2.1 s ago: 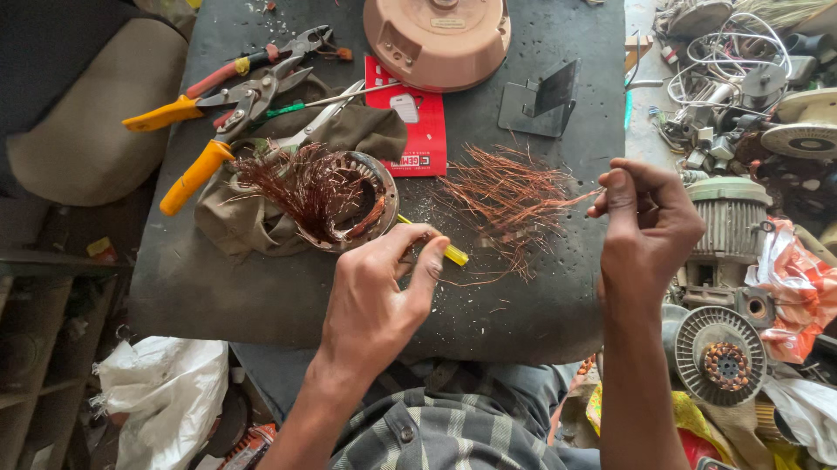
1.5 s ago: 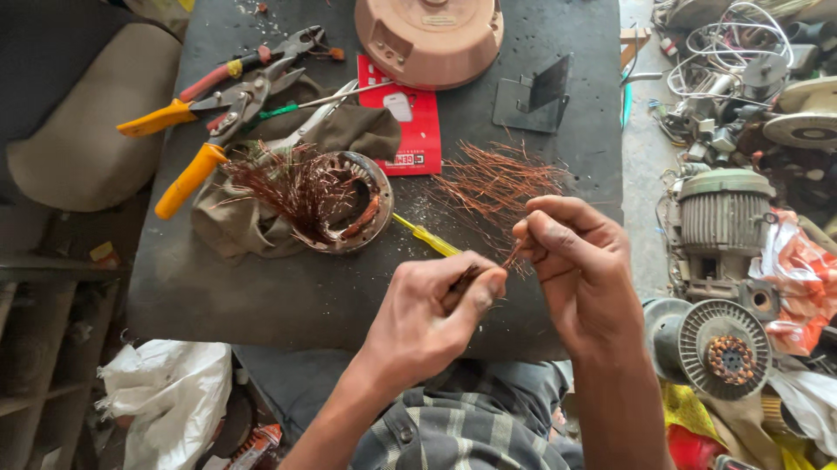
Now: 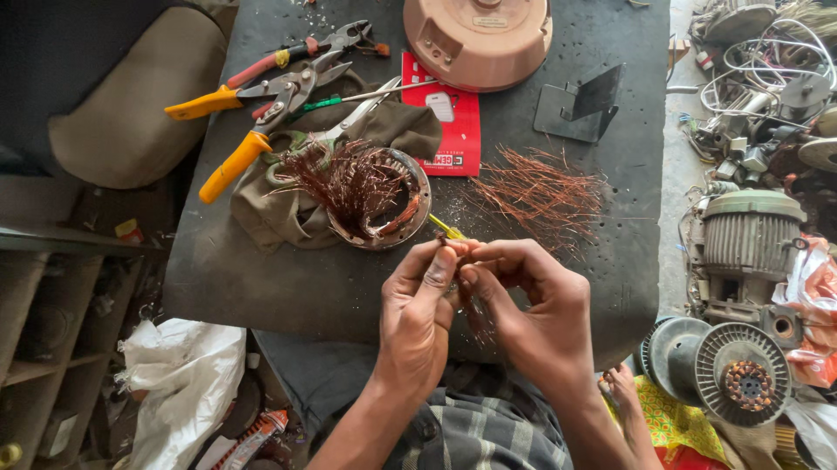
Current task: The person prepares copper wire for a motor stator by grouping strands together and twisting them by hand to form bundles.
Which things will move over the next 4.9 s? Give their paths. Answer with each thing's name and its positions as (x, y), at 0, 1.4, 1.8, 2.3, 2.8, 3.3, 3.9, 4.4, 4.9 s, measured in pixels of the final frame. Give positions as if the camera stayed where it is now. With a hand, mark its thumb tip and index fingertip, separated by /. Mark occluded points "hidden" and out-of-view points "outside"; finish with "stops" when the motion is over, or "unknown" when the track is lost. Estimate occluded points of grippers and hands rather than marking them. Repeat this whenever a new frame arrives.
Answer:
bundle of copper wire strands: (466, 290) (477, 286) (477, 287) (471, 286) (471, 285) (468, 285) (458, 307) (442, 363) (473, 361)
left hand: (442, 254)/(463, 245) (483, 274)/(498, 273) (487, 280)/(498, 280) (482, 277)/(494, 280) (483, 276)/(495, 280) (481, 275)/(492, 279) (491, 287)/(503, 298) (451, 368)/(453, 374) (439, 372)/(440, 383)
right hand: (471, 272)/(473, 254) (498, 264)/(492, 258) (495, 275)/(484, 242) (490, 269)/(477, 242) (489, 269)/(475, 244) (490, 270)/(469, 239) (519, 292)/(489, 273) (482, 387)/(461, 354) (548, 350)/(537, 340)

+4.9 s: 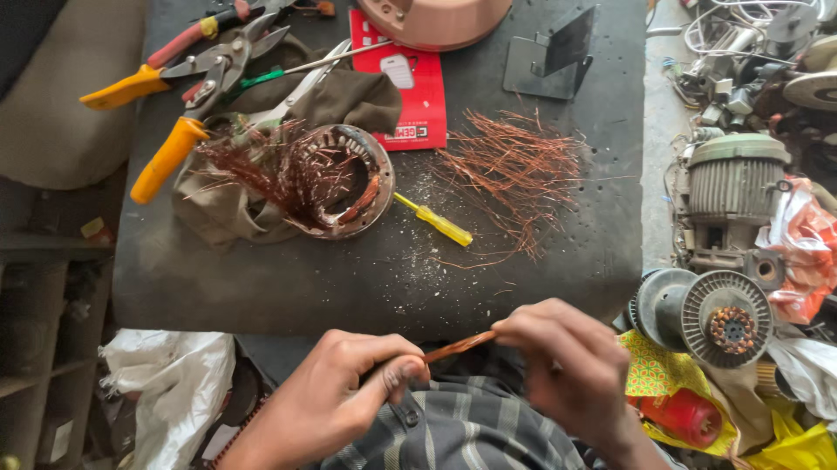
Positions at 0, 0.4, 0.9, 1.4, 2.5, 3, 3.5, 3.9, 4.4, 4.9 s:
bundle of copper wire strands: (445, 351) (451, 305) (416, 344) (371, 299) (411, 262) (400, 273) (329, 287) (338, 320) (374, 308) (390, 297)
left hand: (409, 367)/(413, 377) (319, 317)/(326, 300) (413, 353)/(421, 326) (368, 294)/(383, 293) (410, 240)/(436, 248) (367, 236)/(385, 244) (275, 247)/(298, 263) (292, 262)/(320, 262) (347, 260)/(371, 268) (364, 251)/(392, 240)
right hand: (523, 332)/(509, 325) (544, 284)/(539, 274) (453, 343)/(431, 328) (447, 278)/(441, 262) (433, 272)/(448, 256) (468, 270)/(475, 259) (508, 266)/(503, 255) (507, 316)/(478, 290) (469, 239)/(461, 221) (409, 259)/(410, 239)

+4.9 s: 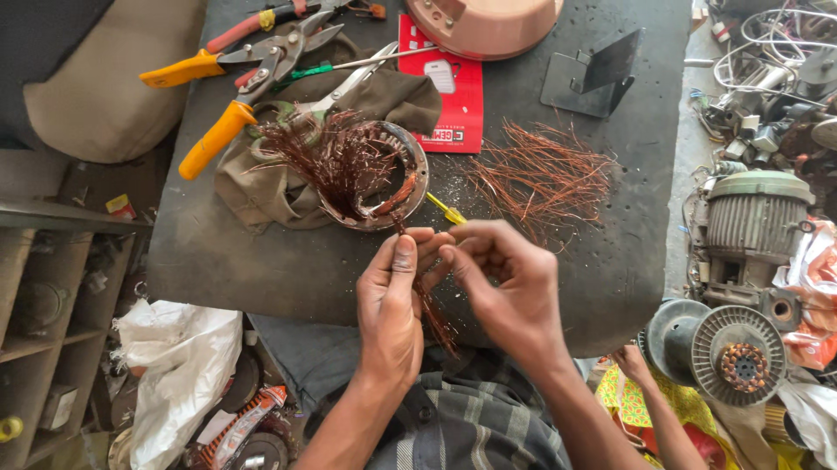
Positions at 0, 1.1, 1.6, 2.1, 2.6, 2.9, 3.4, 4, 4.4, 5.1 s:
bundle of copper wire strands: (424, 290) (379, 312) (378, 293) (390, 278) (394, 276) (389, 275) (326, 279) (309, 293) (457, 332) (445, 361)
single copper wire strand: hidden hidden hidden hidden (494, 224) (441, 278) (432, 295) (422, 309) hidden hidden
left hand: (403, 242)/(429, 234) (365, 257)/(378, 286) (373, 253)/(394, 270) (394, 264)/(396, 277) (398, 265)/(403, 281) (393, 262)/(402, 276) (330, 263)/(347, 275) (319, 273)/(336, 274) (462, 323)/(476, 333) (454, 310)/(471, 345)
right hand: (447, 254)/(450, 234) (551, 240)/(552, 234) (512, 266)/(488, 239) (495, 231)/(485, 218) (506, 249)/(502, 233) (526, 274)/(524, 257) (532, 302)/(531, 287) (526, 328)/(524, 308) (495, 327)/(500, 305) (486, 297)/(496, 242)

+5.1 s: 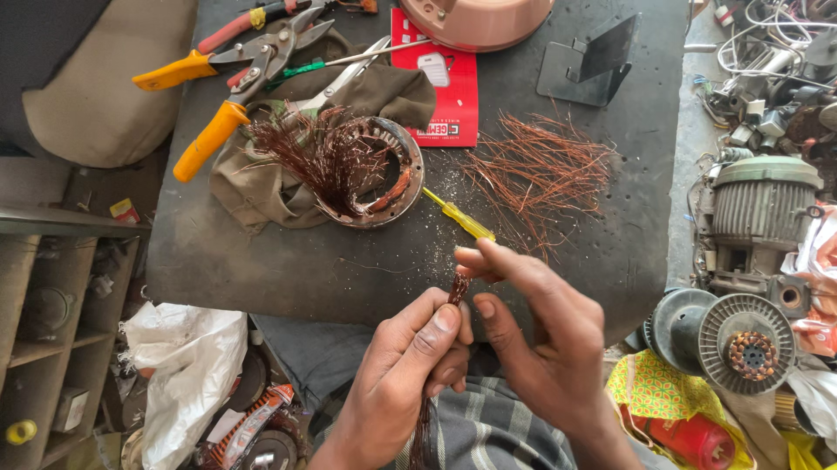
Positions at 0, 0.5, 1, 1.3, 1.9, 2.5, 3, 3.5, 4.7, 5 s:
bundle of copper wire strands: (438, 359) (436, 362) (409, 367) (402, 363) (405, 328) (405, 335) (419, 357) (376, 317) (386, 300) (402, 311)
left hand: (446, 308)/(465, 343) (440, 308)/(461, 337) (423, 368)/(444, 377) (405, 361)/(409, 381) (368, 349)/(365, 347) (383, 352)/(388, 308) (411, 377)/(415, 329) (380, 315)/(380, 303) (390, 285)/(403, 303) (400, 286)/(424, 297)
right hand: (478, 294)/(487, 239) (463, 295)/(453, 248) (448, 386)/(415, 347) (451, 365)/(413, 351) (476, 307)/(456, 296) (456, 345)/(418, 328) (441, 362)/(426, 353) (442, 270)/(444, 244) (453, 299)/(453, 281) (435, 295)/(431, 282)

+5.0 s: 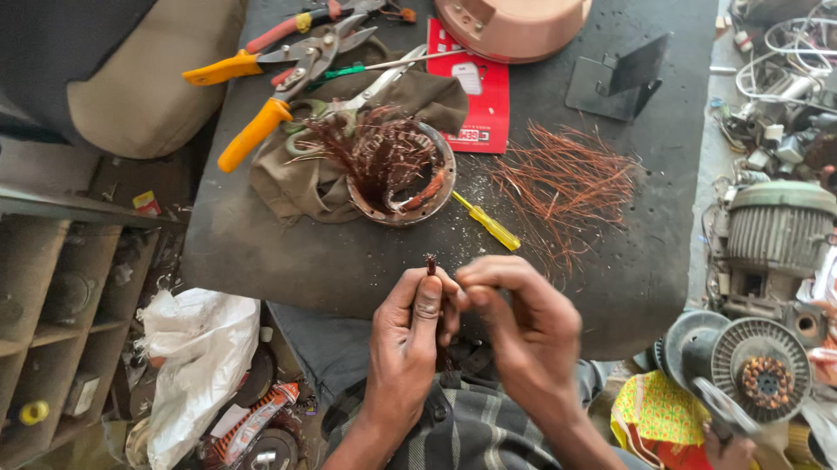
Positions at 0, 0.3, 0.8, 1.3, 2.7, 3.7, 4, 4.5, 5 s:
bundle of copper wire strands: (437, 307) (436, 295) (454, 315) (468, 295) (462, 335) (463, 336) (425, 331) (459, 343) (464, 331)
left hand: (437, 282)/(459, 295) (437, 275)/(457, 278) (448, 286)/(475, 279) (477, 284)/(483, 277) (466, 333)/(468, 344) (464, 340)/(459, 355) (444, 353)/(461, 334) (452, 356)/(450, 360) (437, 344)/(447, 328)
right hand: (473, 293)/(470, 280) (477, 297)/(484, 275) (470, 292)/(507, 288) (501, 299)/(502, 276) (500, 351)/(478, 311) (498, 349)/(481, 324) (476, 345)/(474, 353) (496, 362)/(476, 334) (515, 330)/(509, 316)

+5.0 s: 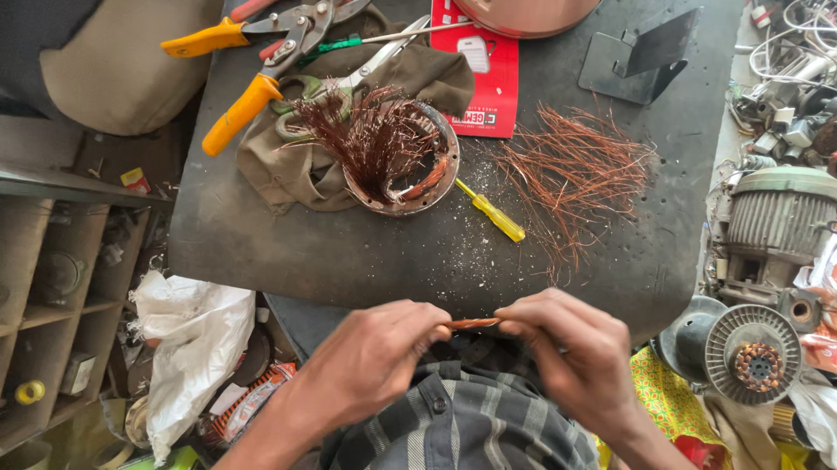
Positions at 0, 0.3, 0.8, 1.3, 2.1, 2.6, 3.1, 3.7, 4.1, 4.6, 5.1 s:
bundle of copper wire strands: (460, 325) (451, 312) (453, 341) (452, 301) (482, 277) (491, 296) (509, 305) (532, 331) (580, 273) (496, 232) (459, 296)
left hand: (432, 339)/(443, 323) (389, 331)/(399, 315) (476, 336)/(479, 305) (450, 306)/(450, 295) (480, 241)/(500, 243) (481, 300)/(479, 315) (491, 319)/(511, 295) (482, 291)/(493, 268) (589, 289)/(579, 279) (505, 232)/(509, 225) (458, 249)/(480, 262)
right hand: (514, 324)/(507, 310) (536, 305)/(536, 296) (495, 336)/(489, 322) (490, 293)/(497, 271) (490, 239)/(489, 231) (506, 300)/(506, 277) (533, 303)/(531, 291) (625, 338)/(623, 330) (589, 276)/(599, 267) (526, 328)/(538, 316) (515, 348)/(525, 341)

